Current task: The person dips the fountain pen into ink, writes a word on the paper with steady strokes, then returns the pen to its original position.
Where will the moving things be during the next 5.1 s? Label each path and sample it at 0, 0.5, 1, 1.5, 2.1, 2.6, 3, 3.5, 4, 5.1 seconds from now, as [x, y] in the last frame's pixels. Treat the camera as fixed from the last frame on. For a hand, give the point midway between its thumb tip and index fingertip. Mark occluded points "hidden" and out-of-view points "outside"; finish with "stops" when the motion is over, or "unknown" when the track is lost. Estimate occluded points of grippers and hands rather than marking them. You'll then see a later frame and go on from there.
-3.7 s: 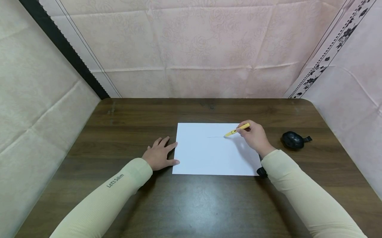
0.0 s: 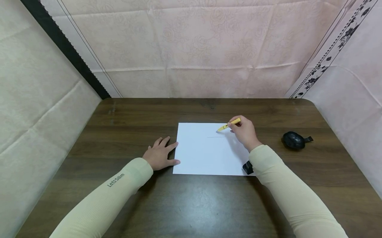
yellow fountain pen: [229, 125] [229, 125] [229, 126] [229, 126] [229, 126] [230, 127] [230, 128] [230, 129] [230, 130] [229, 133]
right hand: [228, 123] [228, 124] [229, 124] [228, 124] [229, 125] [229, 125] [229, 126] [229, 127] [230, 129] [228, 132]

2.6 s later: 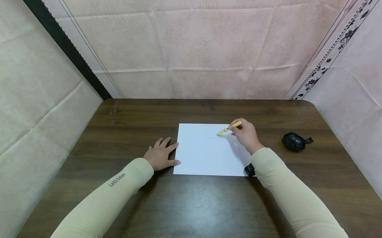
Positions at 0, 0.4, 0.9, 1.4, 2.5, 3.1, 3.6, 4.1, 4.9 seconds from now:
yellow fountain pen: [230, 128] [230, 129] [230, 129] [230, 131] [230, 134] [228, 136] [227, 137] [226, 139] [225, 140]
right hand: [229, 126] [229, 127] [230, 128] [230, 129] [229, 133] [227, 135] [226, 136] [225, 137] [223, 138]

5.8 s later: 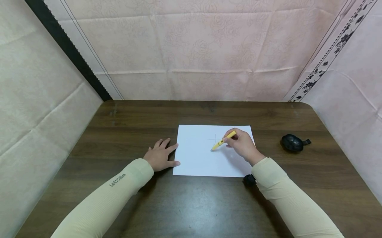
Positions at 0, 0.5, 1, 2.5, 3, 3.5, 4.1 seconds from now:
yellow fountain pen: [224, 141] [228, 136] stops
right hand: [223, 139] [227, 134] [229, 132] stops

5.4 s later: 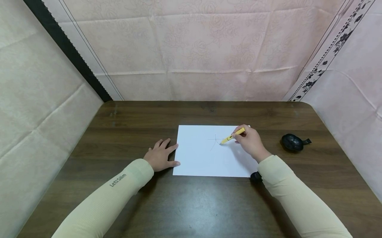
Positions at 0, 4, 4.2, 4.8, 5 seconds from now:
yellow fountain pen: [233, 136] [242, 139] [243, 137] stops
right hand: [232, 135] [241, 137] [242, 136] stops

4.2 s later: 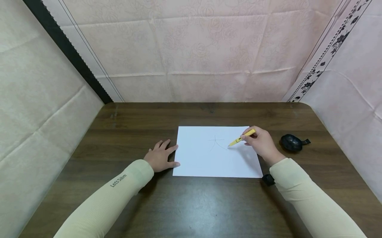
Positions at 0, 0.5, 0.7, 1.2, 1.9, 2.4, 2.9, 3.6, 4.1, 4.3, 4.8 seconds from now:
yellow fountain pen: [242, 138] [243, 138] [244, 137] [247, 136] [252, 135] [256, 134] [265, 134] [274, 133] [284, 133] [289, 133] [297, 133]
right hand: [241, 137] [242, 136] [242, 136] [246, 134] [252, 134] [256, 133] [264, 133] [274, 133] [284, 132] [289, 132] [296, 133]

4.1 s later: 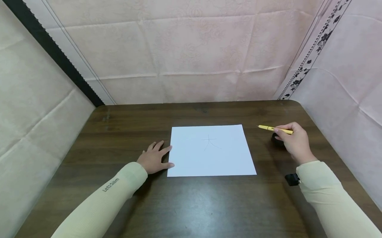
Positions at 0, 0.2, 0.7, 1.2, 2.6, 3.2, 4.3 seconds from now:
yellow fountain pen: [275, 130] [279, 130] [287, 130] [293, 131] [306, 136] [308, 138] [307, 140]
right hand: [275, 129] [280, 129] [286, 129] [291, 132] [304, 137] [307, 139] [306, 141]

